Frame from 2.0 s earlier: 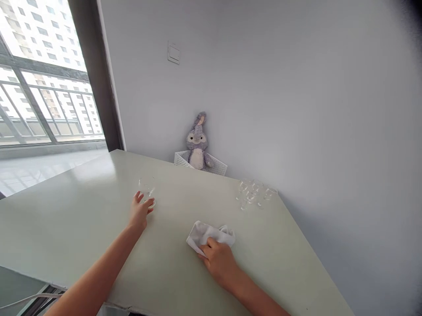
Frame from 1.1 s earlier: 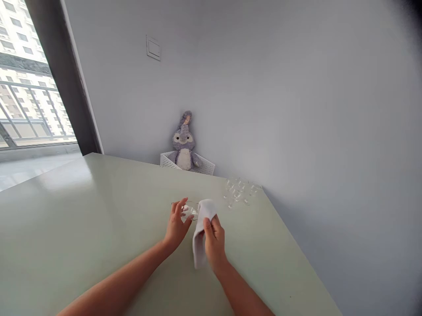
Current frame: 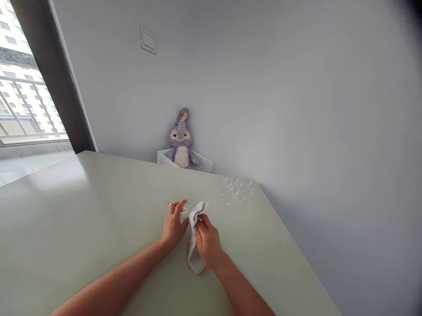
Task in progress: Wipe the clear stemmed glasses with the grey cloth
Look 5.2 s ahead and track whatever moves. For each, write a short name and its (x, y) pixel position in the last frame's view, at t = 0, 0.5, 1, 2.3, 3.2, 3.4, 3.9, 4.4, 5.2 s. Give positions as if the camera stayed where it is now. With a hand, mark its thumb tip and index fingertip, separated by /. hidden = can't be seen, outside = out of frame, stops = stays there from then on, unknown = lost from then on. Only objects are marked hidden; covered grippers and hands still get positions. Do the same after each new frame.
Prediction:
grey cloth: (196, 235) (200, 233) (195, 230) (204, 252) (203, 261) (205, 250) (196, 232) (194, 221) (191, 233)
clear stemmed glass: (181, 211) (183, 211) (186, 213) (203, 237) (193, 260) (191, 263) (180, 245) (188, 226) (191, 217)
left hand: (185, 217)/(187, 202) (187, 218)/(189, 203) (188, 222)/(193, 206) (201, 245)/(202, 229) (191, 260)/(184, 272) (188, 254)/(190, 283) (184, 237)/(183, 250) (183, 234)/(186, 235) (195, 216)/(192, 206)
right hand: (200, 227)/(190, 219) (197, 226)/(192, 217) (192, 230)/(188, 224) (209, 240)/(204, 243) (207, 283)/(203, 284) (218, 256)/(205, 272) (199, 265)/(190, 238) (207, 208)/(198, 213) (194, 226)/(188, 225)

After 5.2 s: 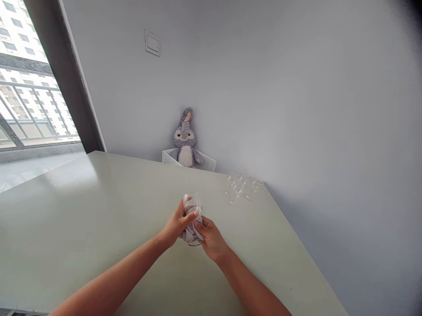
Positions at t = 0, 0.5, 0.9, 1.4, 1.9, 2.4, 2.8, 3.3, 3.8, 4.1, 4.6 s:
grey cloth: (193, 228) (214, 207) (210, 220) (204, 220) (195, 242) (202, 271) (207, 267) stops
clear stemmed glass: (193, 212) (184, 206) (197, 221) (191, 217) (186, 208) (183, 204) (199, 224) (251, 203) (250, 192) (249, 192) (244, 192)
left hand: (197, 212)/(195, 203) (191, 200)/(182, 194) (207, 229)/(197, 210) (202, 222)/(190, 205) (196, 212)/(186, 199) (193, 210)/(183, 195) (204, 234)/(199, 209) (205, 235)/(208, 216) (202, 231)/(206, 215) (203, 232)/(207, 217) (193, 251)/(204, 234)
right hand: (196, 221)/(190, 220) (208, 217)/(206, 213) (199, 223)/(200, 215) (200, 224)/(199, 217) (200, 222)/(197, 229) (205, 258)/(203, 245) (200, 232)/(195, 229) (242, 208)/(239, 210) (244, 199)/(242, 200) (243, 198)/(241, 199) (243, 213)/(242, 217)

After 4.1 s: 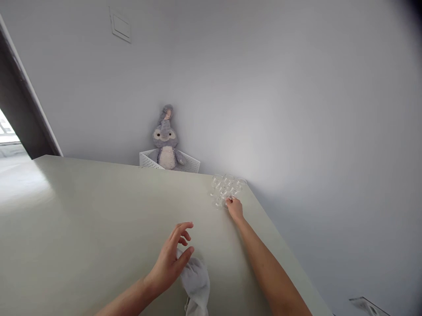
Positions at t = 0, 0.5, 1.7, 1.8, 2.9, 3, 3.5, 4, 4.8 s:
grey cloth: (196, 284) (196, 284) (197, 276) (198, 277) (201, 264) (202, 264) (195, 269) (184, 228) (119, 223)
left hand: (189, 247)/(194, 229) (179, 271)/(191, 248) (177, 222)/(176, 240) (179, 224)/(176, 241) (169, 258)/(174, 253) (170, 263)/(174, 255) (170, 234)/(184, 225) (196, 231)/(192, 220) (134, 220)/(132, 209)
right hand: (227, 199)/(226, 201) (229, 217)/(228, 221) (232, 263)/(224, 276) (232, 260)/(226, 275) (225, 286)/(224, 284) (222, 290)/(222, 286) (202, 311)/(197, 301) (219, 276)/(216, 279) (227, 269)/(223, 272)

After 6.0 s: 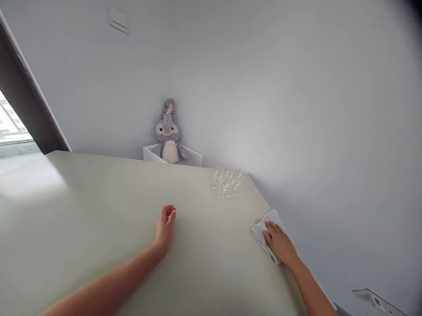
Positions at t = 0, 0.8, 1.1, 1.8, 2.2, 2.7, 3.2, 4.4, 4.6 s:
grey cloth: (271, 234) (197, 248) (201, 265) (202, 256) stops
clear stemmed glass: (220, 186) (220, 186) (220, 186) (206, 191) (194, 191) (138, 180) (123, 177) stops
clear stemmed glass: (220, 176) (220, 176) (220, 176) (220, 176) (218, 178) (204, 187) (190, 193) (109, 187) (111, 186)
left hand: (175, 210)/(175, 209) (189, 210)/(190, 208) (203, 228)/(208, 231) (185, 207)/(185, 200) (196, 201)/(193, 192) (145, 182)/(144, 181) (143, 193)/(139, 188) (123, 188)/(121, 189) (122, 189)/(120, 187)
right hand: (265, 231)/(266, 222) (187, 258)/(182, 237) (210, 230)/(207, 232) (210, 199)/(210, 191) (212, 185)/(215, 179) (198, 190)/(198, 189) (184, 200)/(184, 196) (223, 193)/(226, 191) (219, 195)/(220, 193)

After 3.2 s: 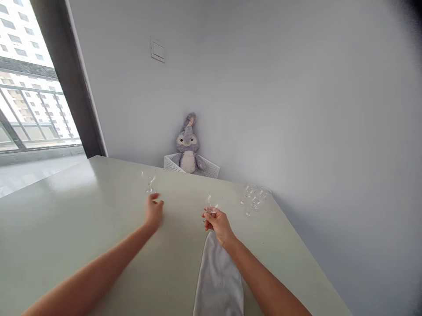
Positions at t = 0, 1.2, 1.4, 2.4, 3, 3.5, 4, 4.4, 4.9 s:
clear stemmed glass: (252, 204) (251, 203) (246, 206) (187, 207) (138, 205) (131, 201) stops
clear stemmed glass: (212, 207) (138, 192) stops
clear stemmed glass: (250, 194) (250, 194) (250, 194) (249, 196) (218, 199) (170, 218) (158, 222) (157, 218) (146, 207)
left hand: (164, 201)/(161, 195) (148, 194)/(145, 194) (147, 195)/(145, 192) (190, 216)/(190, 211) (149, 211)/(147, 210) (135, 210)/(132, 205) unknown
right hand: (204, 213)/(204, 208) (243, 210)/(246, 208) (238, 212)/(240, 209) (239, 197)/(244, 194) (210, 204)/(211, 203) (164, 227)/(165, 225) (154, 232)/(155, 220) (218, 220)/(218, 213) (251, 200)/(256, 200)

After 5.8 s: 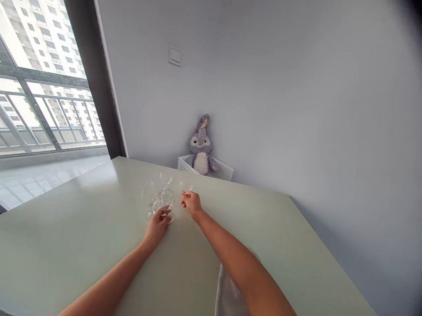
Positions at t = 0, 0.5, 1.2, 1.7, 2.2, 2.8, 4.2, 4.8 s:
grey cloth: (232, 286) (232, 286) (238, 277) (207, 216) (257, 203) (287, 247) (212, 264) (214, 267)
clear stemmed glass: (187, 190) (174, 196) stops
left hand: (170, 216)/(170, 208) (171, 216)/(171, 208) (168, 215)/(164, 207) (168, 214)/(163, 205) (167, 215)/(163, 209) (167, 223)/(164, 216) (166, 214)/(160, 209) (165, 202)/(166, 202)
right hand: (181, 195)/(181, 193) (170, 198)/(169, 196) (220, 309)/(222, 271) (199, 225)/(199, 208) (248, 201)/(252, 196) (274, 243)/(279, 232) (200, 255)/(197, 246) (199, 258)/(198, 249)

